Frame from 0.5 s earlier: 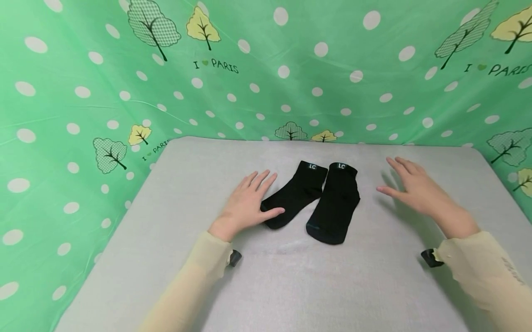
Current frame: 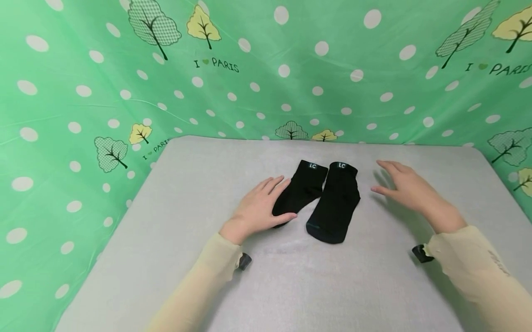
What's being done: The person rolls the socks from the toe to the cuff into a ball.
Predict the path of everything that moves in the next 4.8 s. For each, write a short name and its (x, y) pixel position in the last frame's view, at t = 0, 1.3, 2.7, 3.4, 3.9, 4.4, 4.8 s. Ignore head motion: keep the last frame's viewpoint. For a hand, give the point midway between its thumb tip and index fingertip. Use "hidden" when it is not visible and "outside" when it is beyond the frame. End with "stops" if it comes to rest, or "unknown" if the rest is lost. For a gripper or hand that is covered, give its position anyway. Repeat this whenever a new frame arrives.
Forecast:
black ankle sock: (335, 203) (335, 203) (337, 202) (333, 196) (313, 191) (297, 189) (296, 193)
left hand: (290, 198) (314, 215) (313, 223) (302, 222) (279, 210) (261, 206) (260, 207)
right hand: (374, 174) (353, 169) (349, 165) (355, 157) (344, 152) (323, 155) (321, 162)

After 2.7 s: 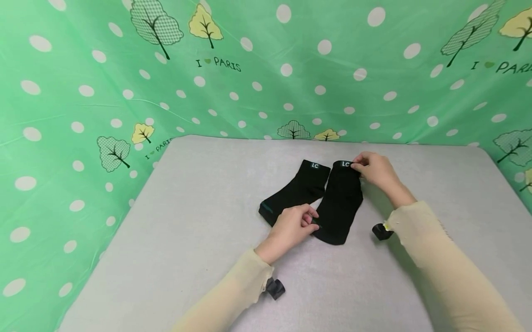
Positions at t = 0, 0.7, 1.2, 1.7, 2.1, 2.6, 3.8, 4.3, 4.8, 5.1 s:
black ankle sock: (339, 202) (336, 196) (316, 191) (300, 189) (299, 193) (298, 194) (314, 198) stops
black ankle sock: (297, 191) (297, 191) (297, 191) hidden hidden hidden (315, 200) stops
left hand: (315, 223) (304, 223) (281, 210) (264, 206) (262, 207) (262, 206) (293, 225) (295, 232) (297, 227) (297, 226)
right hand: (351, 165) (358, 157) (347, 151) (326, 155) (324, 162) (324, 164) (325, 164) (315, 225) (312, 237) (313, 232)

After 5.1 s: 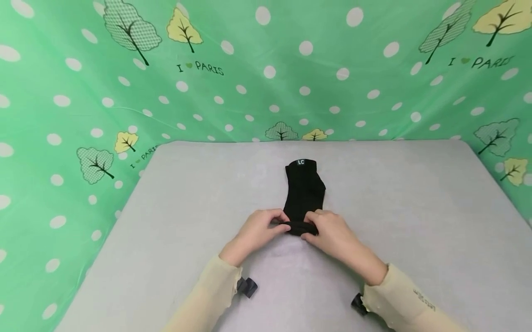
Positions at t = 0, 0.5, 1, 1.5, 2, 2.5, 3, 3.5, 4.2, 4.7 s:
left hand: (287, 228) (286, 222) (285, 222) (284, 220) (284, 224) (283, 227) (283, 224) (283, 220) (284, 216) (286, 217)
right hand: (303, 234) (306, 226) (307, 221) (307, 219) (312, 223) (310, 228) (310, 227) (309, 220) (314, 217) (316, 216)

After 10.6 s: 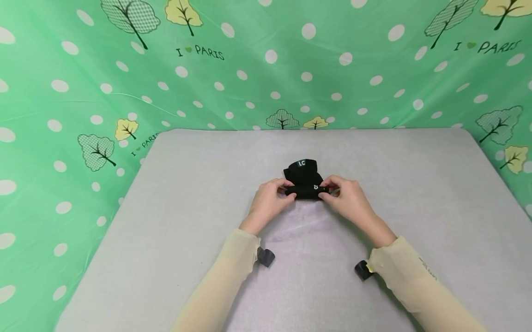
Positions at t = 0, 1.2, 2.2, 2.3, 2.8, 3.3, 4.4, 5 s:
left hand: (292, 191) (290, 181) (291, 184) (291, 183) (291, 185) (292, 186) (290, 179) (289, 174)
right hand: (319, 191) (319, 179) (315, 184) (315, 183) (314, 182) (315, 186) (316, 178) (318, 173)

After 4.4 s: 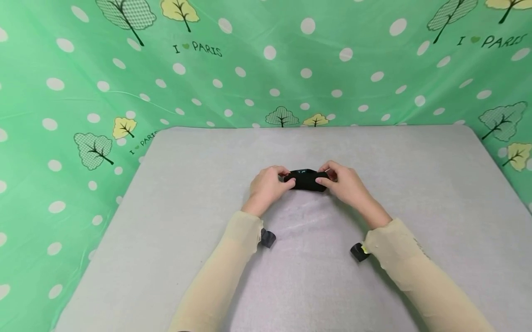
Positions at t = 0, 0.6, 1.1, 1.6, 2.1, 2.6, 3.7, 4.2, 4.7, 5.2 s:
left hand: (289, 177) (288, 173) (286, 172) (298, 165) (307, 175) (309, 178) (304, 169) (302, 168) (298, 171) (305, 175)

